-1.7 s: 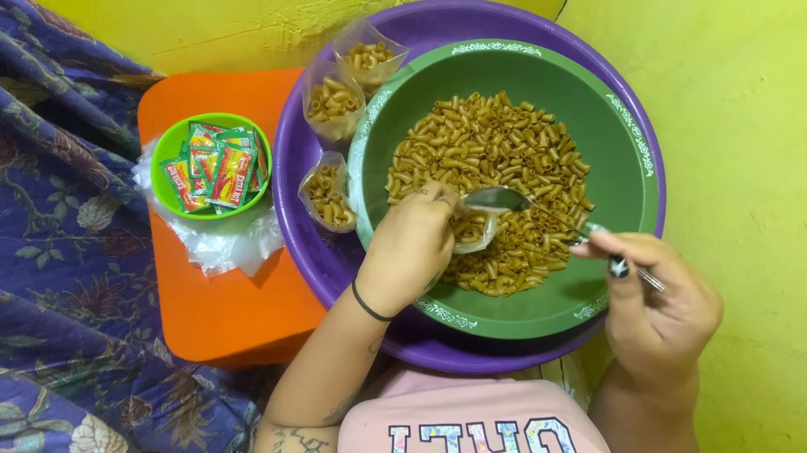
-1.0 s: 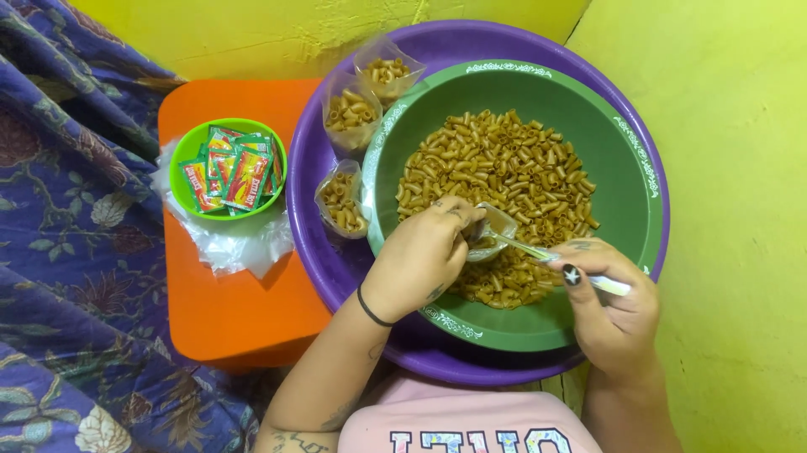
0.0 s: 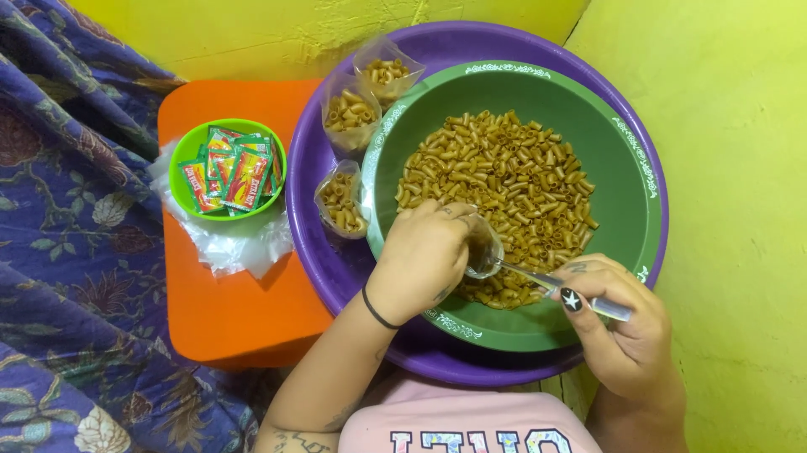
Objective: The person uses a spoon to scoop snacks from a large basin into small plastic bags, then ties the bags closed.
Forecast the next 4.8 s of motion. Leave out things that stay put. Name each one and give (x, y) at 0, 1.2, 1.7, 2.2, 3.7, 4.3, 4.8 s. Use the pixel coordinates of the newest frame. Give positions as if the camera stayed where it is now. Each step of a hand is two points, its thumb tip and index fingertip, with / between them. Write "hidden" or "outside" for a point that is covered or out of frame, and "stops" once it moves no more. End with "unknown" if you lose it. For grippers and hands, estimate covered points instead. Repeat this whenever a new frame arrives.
metal spoon: (533, 276) (537, 261) (524, 256) (542, 252) (548, 240) (575, 231) (587, 241)
small clear plastic bag of snacks: (480, 248) (483, 234) (485, 239) (486, 233) (484, 223) (489, 226) (482, 217)
left hand: (459, 243)/(472, 234) (460, 244)/(482, 210) (455, 240)/(483, 223) (456, 240)/(484, 204) (453, 236)/(478, 195) (477, 253)/(477, 246) (481, 251)/(473, 237)
right hand: (572, 300)/(556, 303) (569, 290)/(553, 284) (559, 275)/(543, 277) (575, 273)/(557, 275) (594, 272)/(570, 258) (610, 227)/(598, 227) (636, 228)/(623, 231)

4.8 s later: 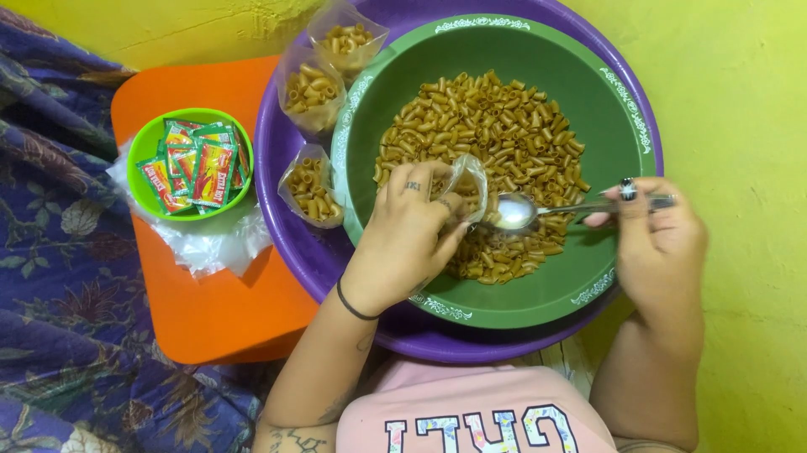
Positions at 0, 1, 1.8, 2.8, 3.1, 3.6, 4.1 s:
metal spoon: (576, 208) (486, 234) (491, 239) (505, 221) (509, 226) (508, 231) (499, 213)
left hand: (464, 229)/(454, 215) (437, 215)/(451, 174) (419, 212)/(449, 174) (427, 218)/(456, 173) stops
right hand: (627, 190)/(613, 194) (505, 265)/(485, 240) (530, 278)/(515, 265) (534, 247)/(531, 242) (541, 251)/(534, 251) (539, 261)/(532, 256) (528, 246)/(519, 234)

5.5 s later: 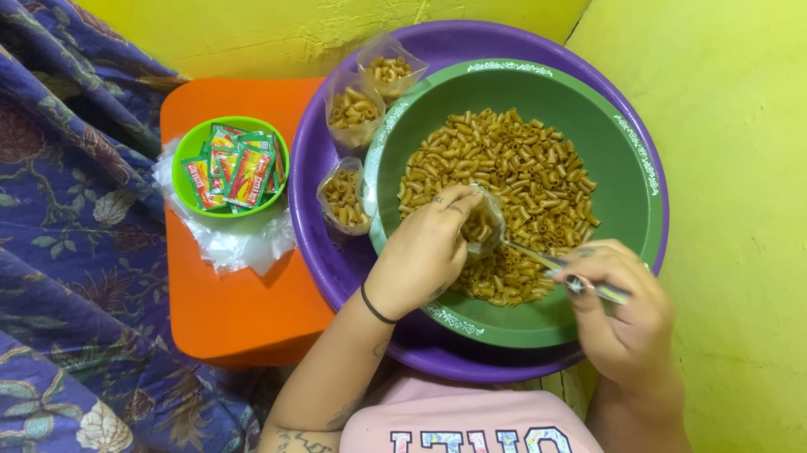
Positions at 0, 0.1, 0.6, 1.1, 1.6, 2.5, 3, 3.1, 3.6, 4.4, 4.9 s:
metal spoon: (538, 257) (526, 247) (540, 253) (536, 256) (531, 275) (555, 271) (535, 249) (545, 252) (590, 204) (583, 205) (533, 240)
small clear plastic bag of snacks: (482, 224) (485, 223) (480, 220) (486, 219) (497, 230) (497, 234) (494, 224) stops
left hand: (452, 239)/(477, 196) (455, 240)/(481, 199) (450, 235)/(474, 192) (461, 236)/(486, 210) (478, 220)/(487, 218) (472, 236)/(489, 221) (456, 233)/(478, 220) (456, 234)/(483, 216) (472, 228)/(473, 217) (462, 228)/(469, 212) (455, 229)/(483, 205)
right hand: (571, 285)/(557, 281) (551, 270)/(541, 266) (584, 284)/(569, 279) (574, 287)/(559, 279) (568, 302)/(553, 303) (600, 299)/(584, 301) (570, 277)/(553, 269) (576, 278)/(561, 272) (637, 208)/(623, 199) (644, 211)/(632, 208) (554, 269)/(546, 256)

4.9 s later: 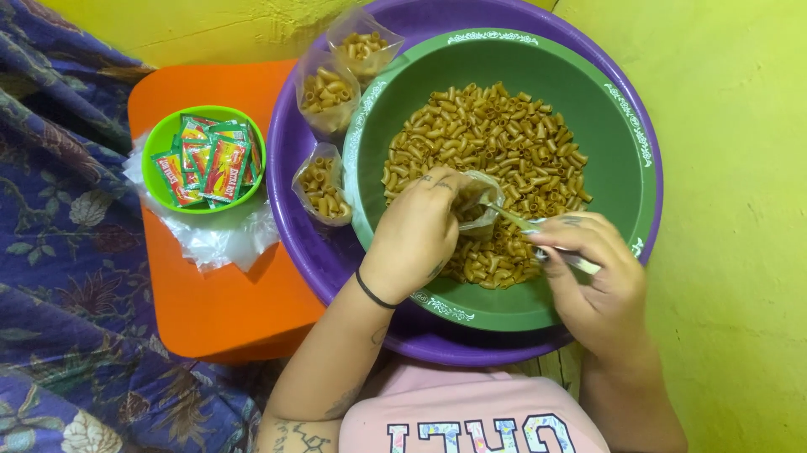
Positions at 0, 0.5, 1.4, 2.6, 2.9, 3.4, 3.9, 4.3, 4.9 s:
metal spoon: (518, 221) (510, 219) (522, 230) (512, 236) (520, 233) (531, 243) (535, 239) (506, 242) (508, 247)
left hand: (439, 213)/(468, 187) (443, 212)/(467, 182) (447, 222)/(476, 196) (447, 213)/(469, 193) (440, 218)/(470, 197) (438, 224)/(475, 209) (446, 221)/(484, 192) (439, 222)/(474, 203) (441, 219)/(466, 203)
right hand: (541, 250)/(533, 238) (533, 235)/(528, 235) (549, 249)/(545, 248) (540, 259)/(536, 254) (543, 259)/(541, 259) (557, 274)/(552, 270) (558, 270)/(552, 262) (536, 268)/(529, 263) (541, 271)/(531, 268)

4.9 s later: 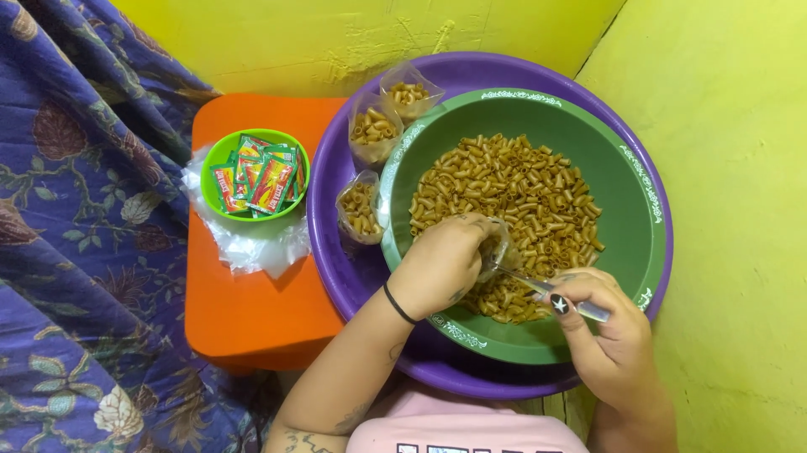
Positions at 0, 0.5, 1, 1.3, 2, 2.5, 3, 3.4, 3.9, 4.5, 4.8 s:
metal spoon: (528, 281) (541, 279) (569, 277) (623, 224) (597, 235) (584, 256) (572, 286) (547, 278) (535, 279) (544, 282) (545, 283)
left hand: (466, 251)/(490, 239) (476, 248)/(504, 241) (473, 257)/(487, 250) (484, 258)/(489, 253) (469, 257)/(498, 238) (467, 260)/(480, 260) (480, 261)/(476, 273) (468, 255)/(491, 237) (471, 256)/(506, 233) (471, 254)/(497, 236) (473, 261)/(509, 235)
right hand: (558, 305)/(548, 302) (568, 305)/(556, 299) (606, 304)/(592, 299) (669, 229)/(652, 222) (650, 246)/(637, 242) (646, 311)/(625, 285) (605, 314)/(595, 310) (576, 302)/(565, 300) (567, 302)/(555, 300) (573, 308)/(559, 301) (574, 310)/(562, 306)

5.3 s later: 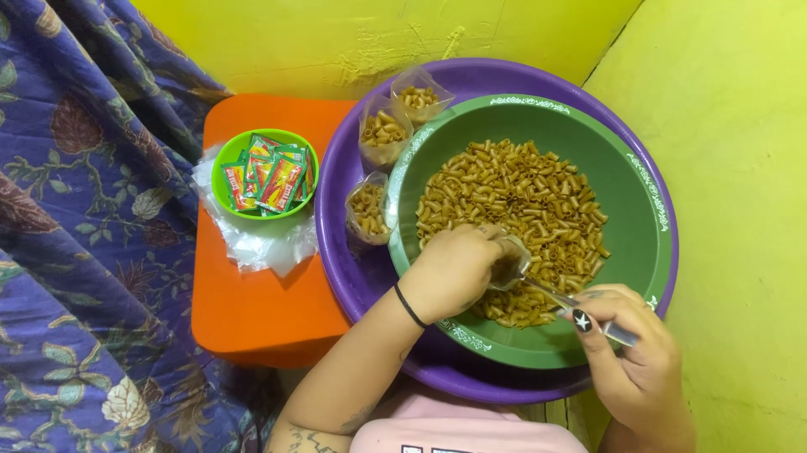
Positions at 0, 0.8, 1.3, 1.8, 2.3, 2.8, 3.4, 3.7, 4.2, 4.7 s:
metal spoon: (555, 297) (617, 218) (555, 209) (608, 252) (551, 294) (548, 277) (581, 275) (561, 287) (557, 292) (544, 283)
left hand: (481, 263)/(514, 254) (499, 260)/(498, 252) (494, 267)/(503, 257) (489, 269)/(490, 261) (472, 266)/(504, 256) (476, 261)/(507, 241) (485, 267)/(524, 237) (477, 259)/(504, 226) (473, 260)/(501, 247) (471, 256)/(503, 228)
right hand: (583, 322)/(569, 320) (665, 230)/(647, 214) (598, 215)/(578, 205) (673, 286)/(656, 268) (577, 328)/(562, 310) (577, 309)/(568, 295) (611, 304)/(606, 295) (597, 314)/(583, 306) (585, 311)/(572, 308) (577, 313)/(564, 304)

